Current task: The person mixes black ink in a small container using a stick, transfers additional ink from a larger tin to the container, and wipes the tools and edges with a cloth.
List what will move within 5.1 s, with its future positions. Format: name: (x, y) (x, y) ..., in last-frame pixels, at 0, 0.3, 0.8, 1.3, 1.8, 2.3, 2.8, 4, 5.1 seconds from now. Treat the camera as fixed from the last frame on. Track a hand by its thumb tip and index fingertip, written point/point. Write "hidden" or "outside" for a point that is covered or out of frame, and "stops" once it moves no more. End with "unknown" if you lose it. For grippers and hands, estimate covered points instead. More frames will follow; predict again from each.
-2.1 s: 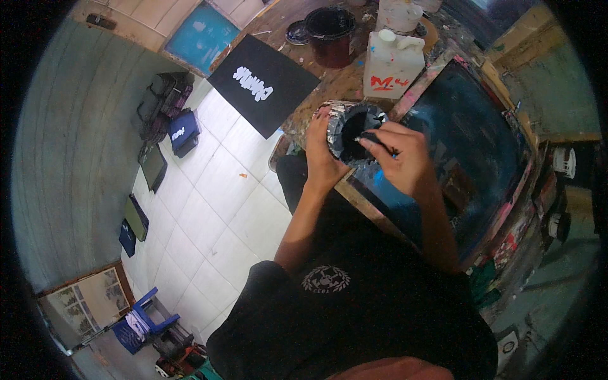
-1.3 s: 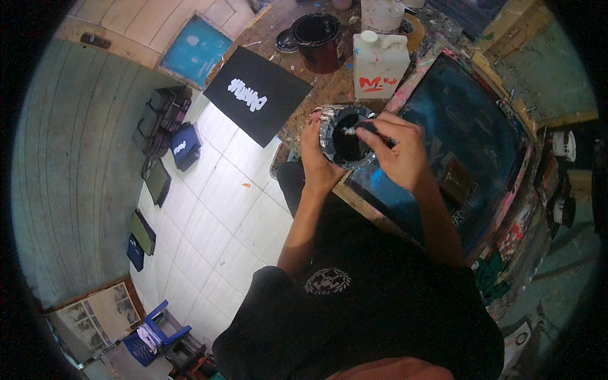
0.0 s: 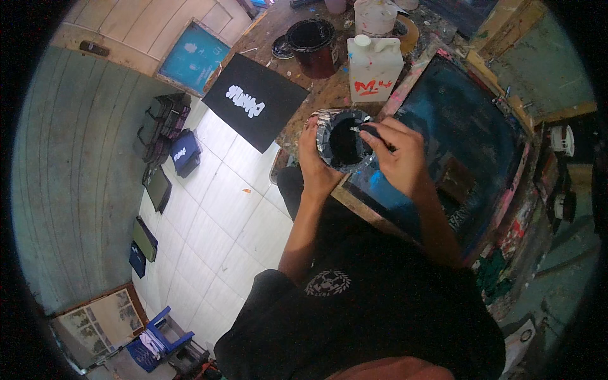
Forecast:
black-handled mixing spoon: (362, 128) (361, 136) (362, 135) (362, 136) (362, 142) (356, 144) (357, 145) (364, 140) (369, 116)
left hand: (353, 152)/(318, 123) (352, 151)/(318, 123) (352, 151)/(319, 123) (352, 151)/(318, 123) (352, 152)/(316, 123) (351, 151)/(316, 123) (351, 152)/(314, 124) (350, 152)/(314, 122) (348, 147)/(305, 118)
right hand: (363, 141)/(366, 135) (362, 141)/(364, 134) (361, 139)/(363, 134) (364, 139)/(366, 135) (365, 142)/(369, 141) (360, 144)/(362, 137) (359, 149)/(363, 142) (366, 143)/(371, 139) (394, 106)/(394, 111)

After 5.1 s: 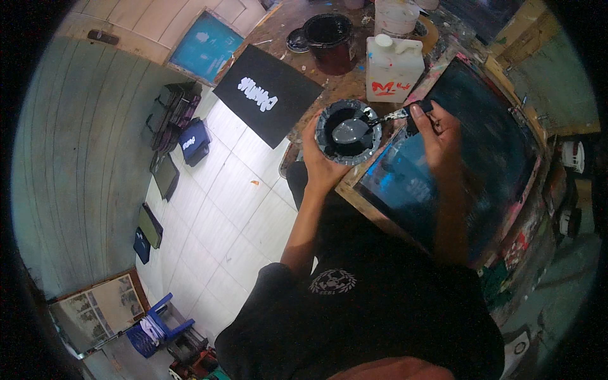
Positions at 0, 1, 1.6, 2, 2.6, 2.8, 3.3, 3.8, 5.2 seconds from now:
black-handled mixing spoon: (385, 119) (375, 107) (375, 106) (378, 108) (379, 109) (377, 109) (377, 107) (376, 105) (363, 128)
left hand: (360, 147)/(318, 116) (361, 156)/(326, 114) (361, 157)/(328, 113) stops
right hand: (411, 110)/(411, 115) (398, 82)/(394, 83) (400, 78)/(394, 77) (403, 78)/(397, 80) (403, 80)/(397, 77) (401, 79)/(395, 76) (401, 80)/(397, 78) (403, 82)/(400, 76) (368, 139)/(368, 130)

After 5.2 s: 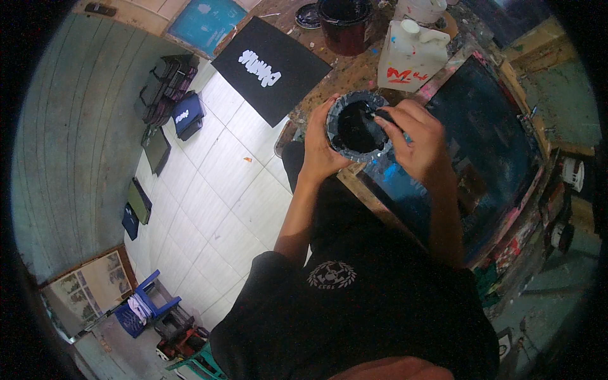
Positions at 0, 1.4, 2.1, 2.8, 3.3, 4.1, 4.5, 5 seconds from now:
black-handled mixing spoon: (375, 114) (376, 118) (365, 102) (371, 108) stops
white plastic jug marked M.4: (411, 57) (411, 57) (411, 57) (411, 59) (408, 49) (401, 35) (398, 33) (405, 40)
left hand: (365, 147)/(334, 100) (364, 146)/(332, 102) (335, 132)/(304, 79) (359, 29)/outside (396, 19)/(384, 1) outside outside outside
right hand: (381, 127)/(381, 117) (382, 130)/(385, 119) (364, 104)/(369, 92) (425, 74)/(443, 42) (411, 55)/(427, 28) (398, 25)/(415, 5) stops

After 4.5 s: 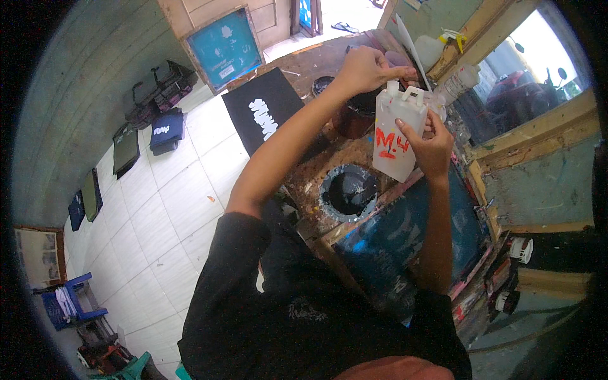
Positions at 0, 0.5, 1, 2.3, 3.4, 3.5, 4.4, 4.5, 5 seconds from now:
white plastic jug marked M.4: (399, 133) (403, 140) (403, 137) (396, 146) (408, 150) stops
large red ink tin: (357, 114) (357, 114) (357, 114) (357, 114) (350, 150) (354, 155) (360, 167) stops
ink-covered scraping stick: hidden hidden hidden hidden (362, 154) (367, 161) (372, 175) (370, 180) (372, 187)
left hand: (409, 79)/(379, 77) (369, 71)/(354, 73) (362, 77)/(351, 78) (364, 91)/(354, 53) (350, 187)/(338, 106) (352, 189)/(341, 111) (358, 193)/(349, 122) (358, 192)/(350, 123) (355, 192)/(352, 128)
right hand: (400, 123)/(418, 108) (400, 124)/(419, 106) (397, 119)/(415, 104) (399, 152)/(418, 137) (367, 172)/(372, 156) (368, 181)/(372, 165) (381, 207)/(375, 188) (382, 209)/(375, 189) (381, 213)/(375, 199)

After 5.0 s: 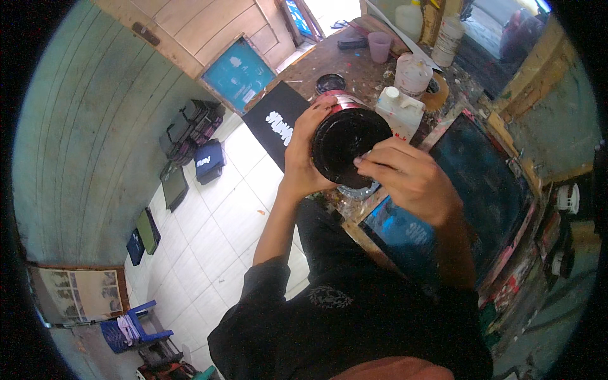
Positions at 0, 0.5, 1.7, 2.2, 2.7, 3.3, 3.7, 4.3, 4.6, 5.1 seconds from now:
large red ink tin: (349, 141) (350, 137) (325, 118) (325, 111) (330, 111) (331, 117) (332, 116) (339, 140) hidden hidden
ink-covered scraping stick: (358, 154) (368, 149) (369, 160) (374, 149) (379, 157) (376, 165) (374, 169) (377, 168) hidden hidden
left hand: (357, 166)/(327, 108) (358, 161)/(334, 112) (328, 139)/(341, 120) (334, 141)/(352, 127) (337, 141)/(360, 139) (341, 148)/(356, 149) (337, 152)/(357, 153) (339, 144)/(361, 152) (343, 140)/(370, 145) (338, 127)/(368, 128)
right hand: (377, 177)/(362, 164) (381, 171)/(371, 153) (373, 166)/(373, 150) (377, 165)/(379, 151) (382, 167)/(385, 157) (384, 175)/(384, 165) (381, 180)/(381, 169) (383, 180)/(384, 169) (386, 173)/(391, 163) (386, 180)/(390, 175)

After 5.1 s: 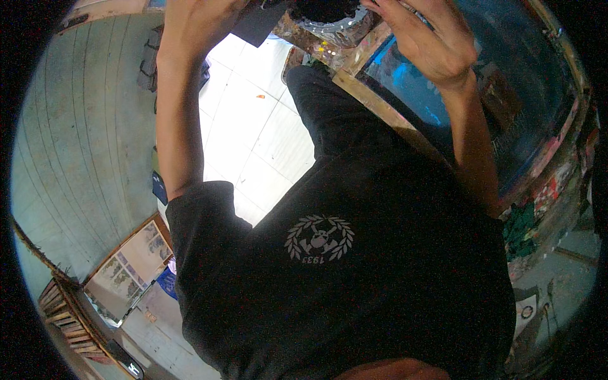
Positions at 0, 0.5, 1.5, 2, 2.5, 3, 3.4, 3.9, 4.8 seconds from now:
ink-covered scraping stick: hidden hidden hidden (390, 11) (407, 13) (408, 6) (406, 9) outside outside
right hand: (375, 3)/outside outside (377, 8)/outside (405, 25)/(407, 16) (417, 28)/(422, 13) (433, 41)/(416, 21) (423, 39)/(423, 27) outside outside

